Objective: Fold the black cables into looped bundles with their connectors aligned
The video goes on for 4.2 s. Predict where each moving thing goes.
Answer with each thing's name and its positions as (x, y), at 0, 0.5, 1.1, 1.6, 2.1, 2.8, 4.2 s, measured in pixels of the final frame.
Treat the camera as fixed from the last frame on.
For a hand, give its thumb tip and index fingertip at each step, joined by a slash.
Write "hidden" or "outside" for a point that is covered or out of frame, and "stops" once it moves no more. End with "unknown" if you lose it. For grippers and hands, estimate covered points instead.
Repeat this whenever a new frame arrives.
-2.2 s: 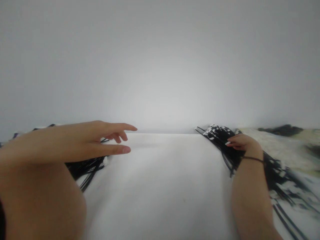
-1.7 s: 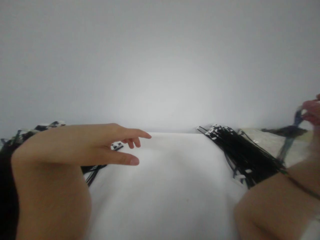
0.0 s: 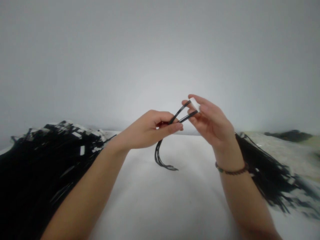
black cable with white connectors: (165, 131) (142, 119) (136, 122) (156, 125) (166, 149) (170, 150) (168, 154)
left hand: (182, 127)/(179, 130) (134, 88)/(135, 88) (111, 98)/(110, 95) (137, 106)/(136, 109) (161, 133)/(161, 133) (162, 135)/(163, 134) (163, 137)/(165, 135)
right hand: (201, 107)/(190, 97) (172, 158)/(164, 156) (176, 124)/(175, 122) (181, 118)/(178, 120) (174, 134)/(173, 138) (182, 129)/(177, 133) (173, 138)/(174, 141)

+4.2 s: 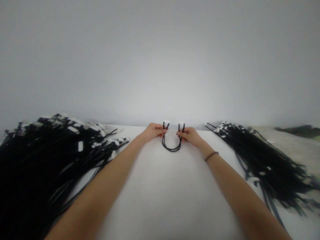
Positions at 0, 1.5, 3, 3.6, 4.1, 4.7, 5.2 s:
black cable with white connectors: (172, 150) (172, 150) (175, 155) (175, 155) (175, 156) (175, 157) (195, 168)
left hand: (167, 132)/(169, 130) (168, 133)/(168, 132) (169, 138)/(172, 133) (169, 138)/(172, 133) (169, 140)/(171, 135) (169, 140)/(170, 136) (181, 145)/(180, 147)
right hand: (177, 133)/(178, 136) (176, 135)/(178, 126) (178, 137)/(176, 137) (176, 137)/(176, 139) (176, 138)/(174, 138) (175, 138)/(175, 139) (176, 137)/(179, 139)

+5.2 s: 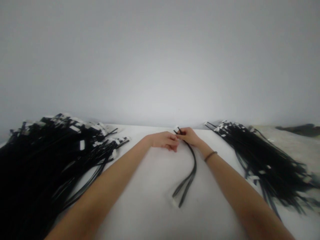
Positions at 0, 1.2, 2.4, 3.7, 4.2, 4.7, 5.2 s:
black cable with white connectors: (194, 167) (180, 170) (175, 172) (170, 171) stops
left hand: (180, 143)/(180, 146) (173, 131)/(175, 134) (173, 135)/(175, 134) (172, 128)/(173, 129) (172, 130)/(172, 131) (174, 133)/(172, 132) (176, 136)/(173, 133)
right hand: (176, 136)/(179, 138) (177, 131)/(176, 134) (177, 136)/(175, 130) (175, 131)/(172, 128) (175, 132)/(171, 128) (174, 135)/(172, 128) (172, 141)/(170, 126)

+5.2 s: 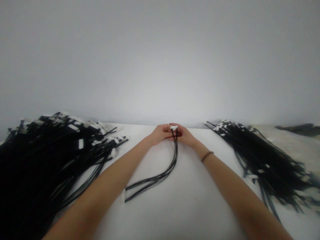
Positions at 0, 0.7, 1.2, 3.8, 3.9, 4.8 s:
black cable with white connectors: (170, 171) (171, 172) (174, 172) (153, 143) (153, 146) (51, 185)
left hand: (175, 135)/(173, 132) (176, 138)/(179, 130) (177, 137)/(179, 130) unknown
right hand: (171, 141)/(169, 125) (171, 143)/(174, 119) (171, 144)/(172, 121) (149, 184)/(137, 174) (146, 191)/(137, 175) (78, 136)/(64, 123)

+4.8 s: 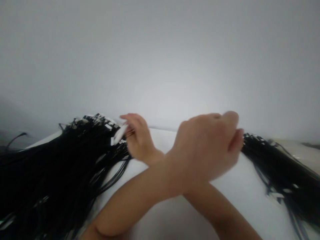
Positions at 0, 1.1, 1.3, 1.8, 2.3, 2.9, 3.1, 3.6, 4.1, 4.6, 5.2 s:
black cable with white connectors: hidden hidden hidden (306, 165) (253, 158) (183, 156) (187, 155) (177, 142) (189, 145) (190, 159) (189, 161)
left hand: (238, 128)/(230, 131) (208, 108)/(200, 116) (199, 104)/(193, 110) (200, 107)/(193, 112) (224, 123)/(216, 124) (175, 124)/(176, 124) (175, 124)/(174, 125) (158, 117)/(156, 118) (175, 121)/(175, 120) (186, 133)/(185, 132) (185, 133)/(185, 133)

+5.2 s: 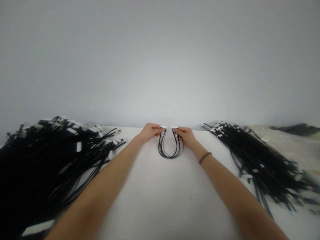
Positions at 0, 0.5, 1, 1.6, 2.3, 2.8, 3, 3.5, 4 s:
black cable with white connectors: (170, 157) (171, 158) (172, 158) (172, 159) (172, 156) (156, 153) (160, 156) (169, 146) (168, 145)
left hand: (165, 130)/(166, 129) (164, 130)/(166, 129) (168, 128)/(170, 128) (169, 129)/(171, 128) (173, 123)/(176, 122) (174, 123)/(173, 122) (169, 120)/(166, 121) (156, 125)/(155, 126) (154, 123)/(152, 123)
right hand: (175, 129)/(174, 132) (175, 130)/(173, 132) (175, 130)/(174, 133) (175, 129)/(174, 132) (173, 129)/(175, 129) (172, 127)/(171, 127) (172, 128)/(170, 130) (187, 129)/(186, 127) (187, 127)/(189, 124)

